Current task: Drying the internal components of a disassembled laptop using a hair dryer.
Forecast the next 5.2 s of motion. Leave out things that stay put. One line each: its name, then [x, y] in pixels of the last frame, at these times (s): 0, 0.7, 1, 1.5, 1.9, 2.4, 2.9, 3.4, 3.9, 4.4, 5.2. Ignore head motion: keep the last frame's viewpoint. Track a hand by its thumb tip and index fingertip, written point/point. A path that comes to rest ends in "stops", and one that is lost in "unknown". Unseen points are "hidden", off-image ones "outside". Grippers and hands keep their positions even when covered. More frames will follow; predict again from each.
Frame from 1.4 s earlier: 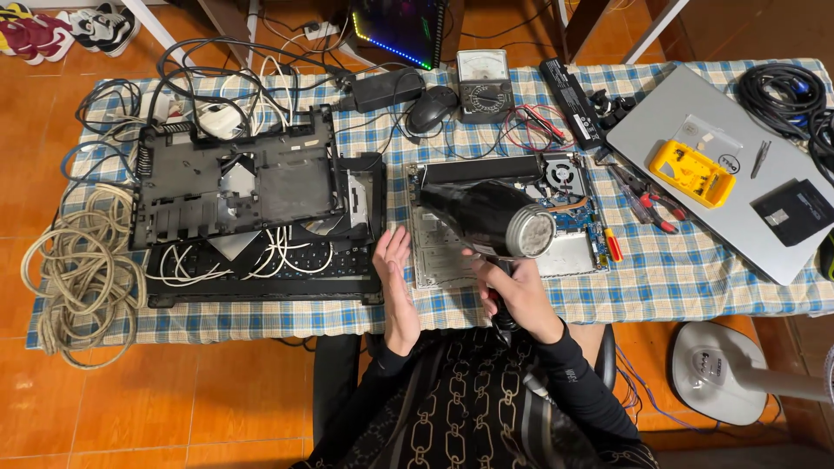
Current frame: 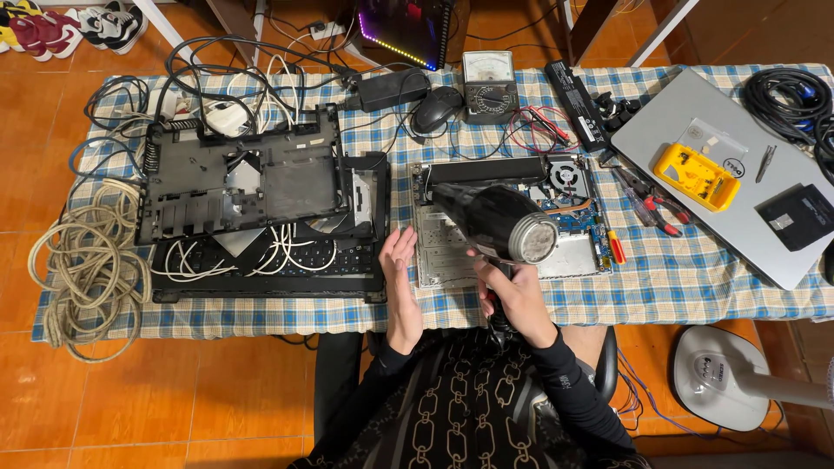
black hair dryer: [500, 224] [498, 224] [501, 224] [499, 224] [502, 224] [501, 226] [503, 226] [502, 214] [482, 202] [475, 169] [648, 172]
right hand: [483, 265]/[469, 256] [481, 267]/[466, 257] [482, 268]/[469, 256] [482, 267]/[470, 257] [484, 267]/[470, 256] [484, 268]/[469, 258] [484, 268]/[470, 258] [481, 258]/[469, 245] [469, 245]/[457, 235] [464, 219]/[448, 211] [615, 214]/[604, 206]

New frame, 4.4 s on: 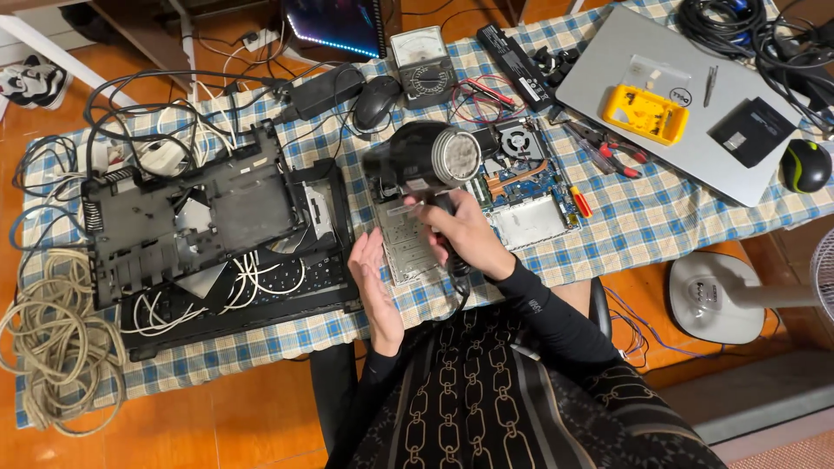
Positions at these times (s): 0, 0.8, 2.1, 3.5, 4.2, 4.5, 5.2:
black hair dryer: [424, 159] [599, 127] [654, 243] [499, 291] [459, 225] [439, 161] [348, 118]
left hand: [362, 267]/[367, 233] [366, 269]/[370, 236] [370, 268]/[374, 234] [365, 277]/[365, 240] [368, 305]/[357, 281] [360, 324]/[339, 313] [306, 218]/[283, 210]
right hand: [422, 213]/[407, 207] [574, 176]/[562, 170] [635, 291]/[621, 284] [514, 334]/[500, 325] [457, 273]/[440, 265] [435, 217]/[417, 215] [343, 144]/[345, 149]

